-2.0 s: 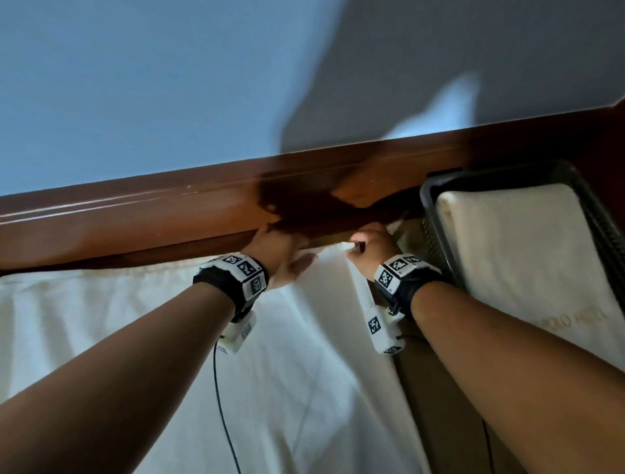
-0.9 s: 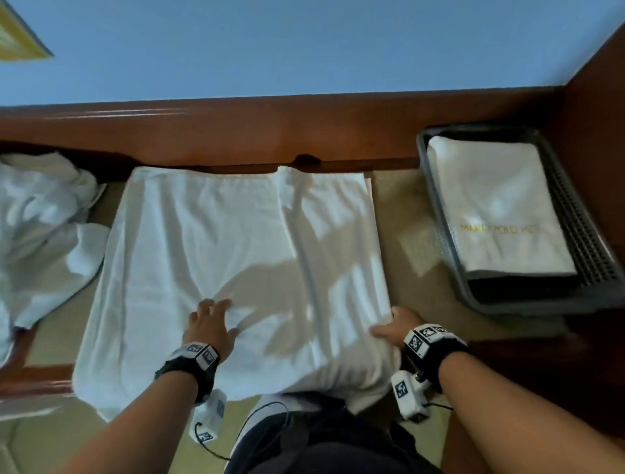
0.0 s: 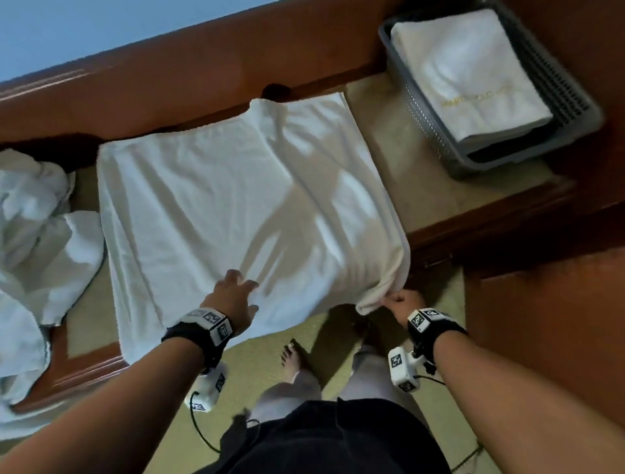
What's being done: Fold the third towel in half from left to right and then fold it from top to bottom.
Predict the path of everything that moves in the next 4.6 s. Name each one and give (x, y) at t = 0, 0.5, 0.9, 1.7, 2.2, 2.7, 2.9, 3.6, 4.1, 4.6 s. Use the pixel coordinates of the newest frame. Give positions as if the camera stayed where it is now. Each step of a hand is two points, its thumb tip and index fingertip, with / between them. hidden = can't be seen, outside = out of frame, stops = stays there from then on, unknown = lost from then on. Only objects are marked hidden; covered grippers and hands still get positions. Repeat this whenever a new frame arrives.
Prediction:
white hotel towel with gold lettering: (244, 215) (256, 211) (260, 212) (253, 218) (260, 225) (246, 216) (239, 217) (231, 220) (232, 214) (233, 225)
left hand: (257, 303)/(259, 280) (287, 264)/(297, 238) (295, 259)/(300, 241) (300, 274)/(300, 242) (232, 316)/(228, 289) (141, 320)/(123, 317) (124, 312)/(131, 301) (117, 329)/(119, 332) (152, 360)/(158, 360) (198, 374)/(189, 367)
right hand: (383, 305)/(395, 313) (381, 297)/(380, 300) (422, 304)/(417, 313) (459, 300)/(456, 301) (346, 237)/(340, 240) (258, 280)/(256, 263) (263, 285)/(257, 254) (253, 287)/(264, 274) (257, 283)/(260, 263) (283, 294)/(256, 263)

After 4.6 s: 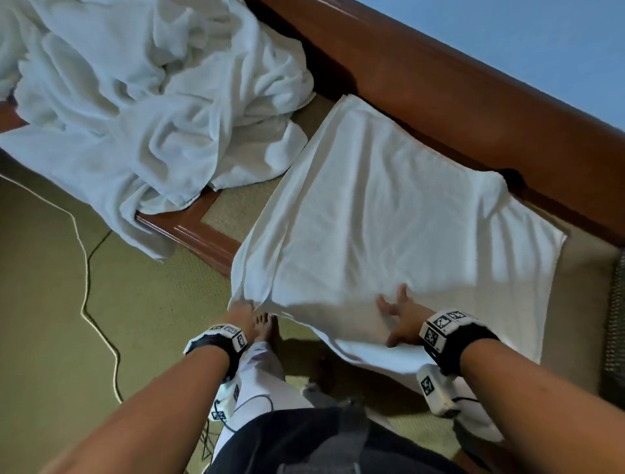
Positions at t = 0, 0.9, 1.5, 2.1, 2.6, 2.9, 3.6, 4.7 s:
white hotel towel with gold lettering: (395, 249) (406, 248) (395, 242) (408, 239) (420, 241) (428, 236) (419, 239) (437, 261)
left hand: (260, 322)/(255, 308) (254, 239)/(241, 236) (265, 195)/(267, 177) (414, 232)/(421, 213) (422, 223)/(426, 216) (425, 223)/(432, 213) (421, 266)/(423, 246) (422, 314)/(431, 294)
right hand: (385, 342)/(379, 292) (381, 295)/(380, 283) (400, 274)/(402, 273) (510, 297)/(514, 290) (553, 239)/(554, 250) (576, 233)/(574, 238) (521, 360)/(521, 368) (553, 461)/(560, 458)

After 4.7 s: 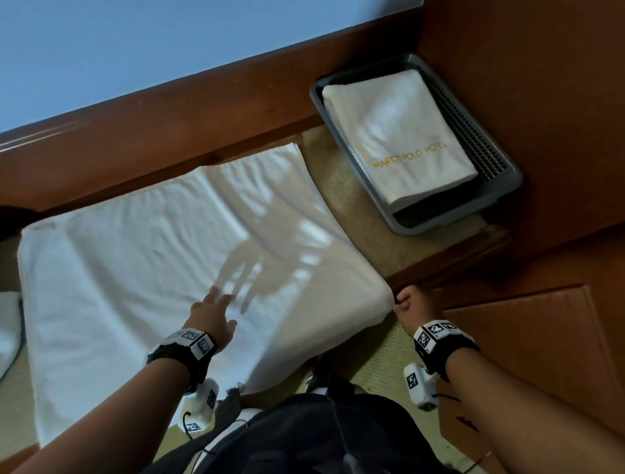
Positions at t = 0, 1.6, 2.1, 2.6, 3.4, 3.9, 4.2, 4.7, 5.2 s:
white hotel towel with gold lettering: (195, 279) (167, 282) (157, 279) (164, 291) (183, 309) (239, 302) (242, 297) (246, 320) (239, 333)
left hand: (233, 320)/(232, 295) (31, 345)/(24, 351) (8, 273)/(13, 277) (33, 382)/(25, 361) (55, 439)/(42, 440) (199, 415)/(184, 413) (207, 417)/(196, 417) outside outside
right hand: (399, 308)/(400, 302) (147, 307)/(143, 281) (154, 286)/(148, 262) (126, 348)/(122, 318) (247, 391)/(237, 356) (338, 410)/(327, 379) (330, 408)/(323, 380) (269, 405)/(287, 385) (290, 412)/(300, 408)

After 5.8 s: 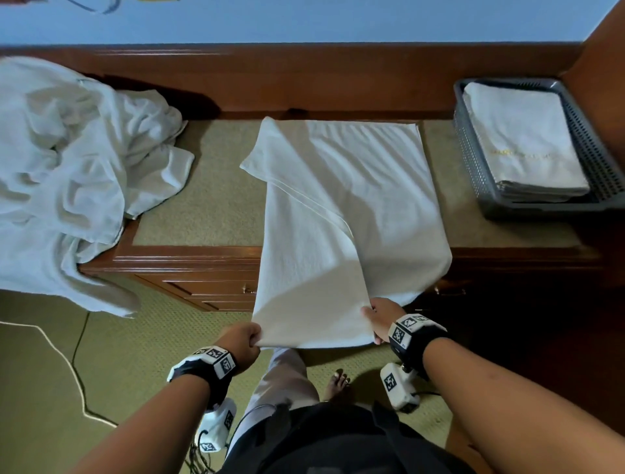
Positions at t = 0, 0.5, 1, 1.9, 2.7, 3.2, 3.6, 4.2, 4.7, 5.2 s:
white hotel towel with gold lettering: (342, 225) (346, 201) (347, 193) (338, 177) (339, 185) (343, 199) (345, 196) (321, 198) (312, 200) (314, 198)
left hand: (251, 347)/(247, 345) (245, 269)/(241, 269) (239, 210)/(238, 213) (278, 123)/(277, 131) (283, 169)/(276, 166) (284, 197)/(279, 178) (294, 224)/(292, 215) (289, 238)/(287, 251) (286, 267)/(280, 268) (286, 209)/(285, 207)
right hand: (365, 306)/(365, 316) (351, 265)/(346, 249) (337, 220)/(345, 199) (343, 125)/(343, 131) (344, 170)/(350, 171) (421, 226)/(457, 237) (422, 244)/(441, 249) (306, 256)/(299, 239) (365, 276)/(350, 264) (353, 227)/(348, 214)

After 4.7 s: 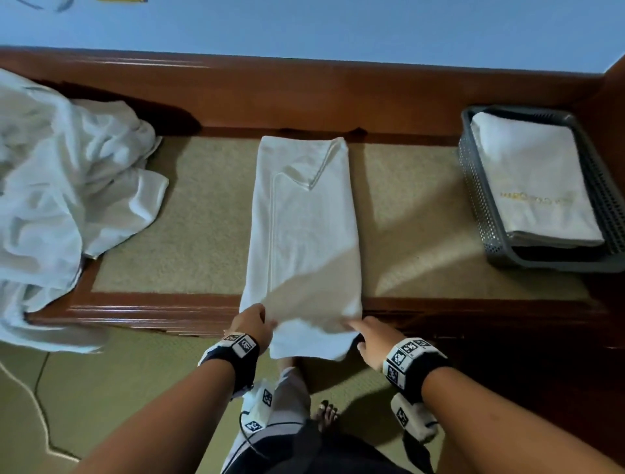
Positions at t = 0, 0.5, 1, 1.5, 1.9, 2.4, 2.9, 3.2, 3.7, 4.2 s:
white hotel towel with gold lettering: (303, 244) (305, 240) (308, 227) (304, 226) (302, 237) (312, 309) (322, 330) (318, 330) (299, 222) (296, 192)
left hand: (271, 321)/(265, 324) (273, 254)/(271, 250) (290, 185)/(300, 163) (276, 194)/(253, 173) (276, 287)/(265, 281) (284, 396)/(272, 388) (262, 439)/(297, 413) (246, 390)/(280, 403) (228, 209)/(255, 210) (244, 168)/(262, 171)
right hand: (360, 339)/(344, 320) (348, 277)/(342, 257) (352, 243)/(351, 226) (349, 233)/(360, 232) (332, 278)/(348, 277) (353, 398)/(358, 392) (383, 416)/(391, 361) (383, 378)/(374, 387) (347, 214)/(335, 190) (336, 168)/(322, 153)

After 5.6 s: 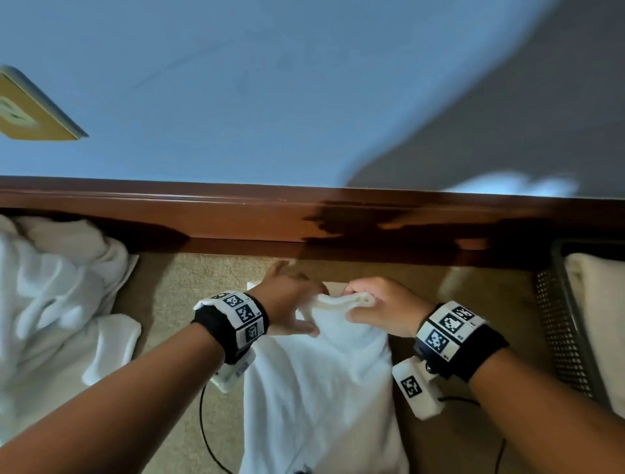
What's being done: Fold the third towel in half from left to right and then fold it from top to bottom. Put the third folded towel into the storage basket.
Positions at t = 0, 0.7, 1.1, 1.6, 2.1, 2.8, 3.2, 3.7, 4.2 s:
white hotel towel with gold lettering: (320, 386) (323, 370) (322, 371) (321, 372) (299, 360) (299, 353) (317, 367) outside outside
left hand: (319, 336)/(322, 300) (286, 288)/(275, 298) (285, 306)/(270, 303) (218, 404)/(196, 364) (238, 452)/(222, 416) (243, 399)/(227, 393) (277, 386)/(284, 366) outside outside
right hand: (349, 317)/(351, 313) (363, 288)/(367, 284) (347, 300)/(358, 300) (423, 358)/(440, 332) (354, 446)/(367, 422) (336, 410)/(376, 394) (393, 392)/(387, 375) outside outside

